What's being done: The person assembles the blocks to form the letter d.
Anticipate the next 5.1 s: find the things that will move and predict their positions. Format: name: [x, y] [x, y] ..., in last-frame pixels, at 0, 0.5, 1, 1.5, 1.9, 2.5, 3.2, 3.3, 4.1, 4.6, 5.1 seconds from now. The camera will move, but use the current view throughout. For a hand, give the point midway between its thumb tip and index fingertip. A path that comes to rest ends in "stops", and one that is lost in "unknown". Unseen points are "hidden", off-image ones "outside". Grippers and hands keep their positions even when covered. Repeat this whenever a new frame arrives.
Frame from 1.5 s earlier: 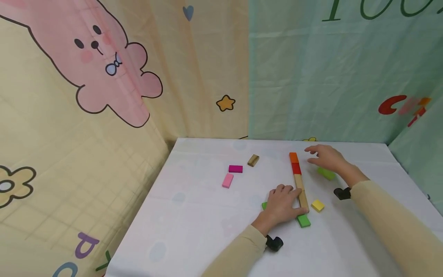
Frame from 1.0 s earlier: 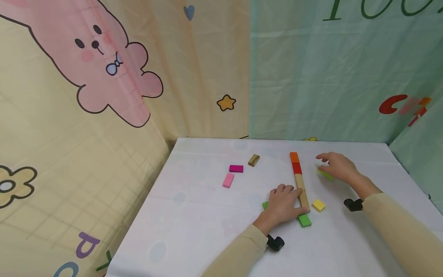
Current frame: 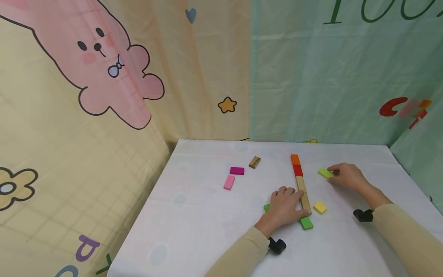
lime green block: [326, 174] [326, 173] [326, 172] [319, 166] [307, 163] [300, 164] [292, 166] [292, 166] [287, 173] stops
right hand: [329, 176] [329, 176] [329, 174] [321, 167] [310, 165] [302, 165] [294, 166] [293, 166] [288, 172] [290, 170] [300, 172]

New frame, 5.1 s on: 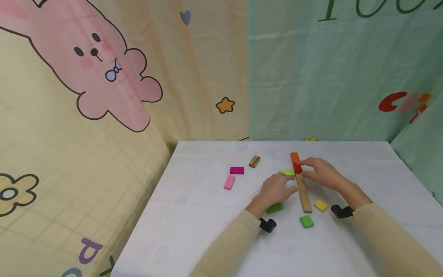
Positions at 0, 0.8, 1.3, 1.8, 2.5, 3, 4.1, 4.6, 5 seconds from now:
left hand: [296, 185] [286, 172] [286, 173] [287, 173] [281, 168] [263, 161] [254, 160] stops
right hand: [299, 170] [299, 188] [300, 190] stops

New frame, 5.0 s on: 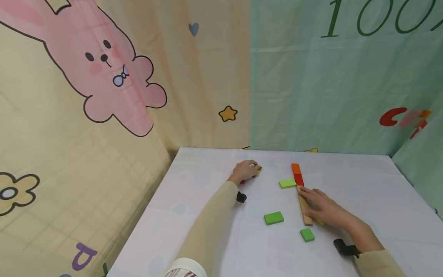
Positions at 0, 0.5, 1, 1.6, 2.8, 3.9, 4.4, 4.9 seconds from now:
short brown wooden block: [258, 170] [260, 170] [259, 169] [255, 169] [265, 174] [272, 184] stops
left hand: [257, 169] [260, 170] [258, 169] [255, 168] [266, 173] [273, 184] stops

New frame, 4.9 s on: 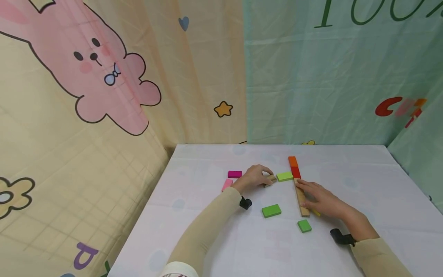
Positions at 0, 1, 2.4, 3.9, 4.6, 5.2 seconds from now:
left hand: [272, 180] [274, 181] [271, 175] [249, 168] [240, 170] [236, 174]

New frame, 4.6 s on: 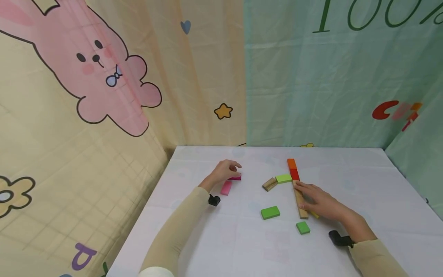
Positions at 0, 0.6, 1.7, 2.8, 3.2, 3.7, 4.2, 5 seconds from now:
magenta block: [235, 177] [236, 176] [237, 176] [241, 174] [242, 176] [247, 179] [251, 183] [256, 189]
left hand: [239, 172] [236, 175] [238, 175] [243, 173] [245, 174] [249, 177] [252, 181] [258, 186]

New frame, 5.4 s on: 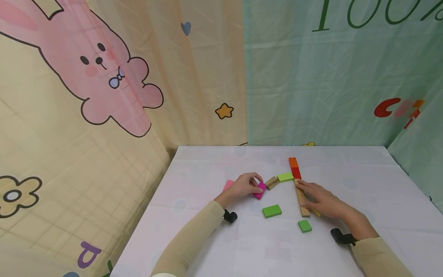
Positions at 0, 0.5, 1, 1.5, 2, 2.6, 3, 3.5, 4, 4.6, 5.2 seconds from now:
left hand: [262, 188] [263, 191] [264, 192] [264, 192] [265, 192] [264, 188] [266, 192] [272, 203] [273, 210] [277, 216] [277, 220]

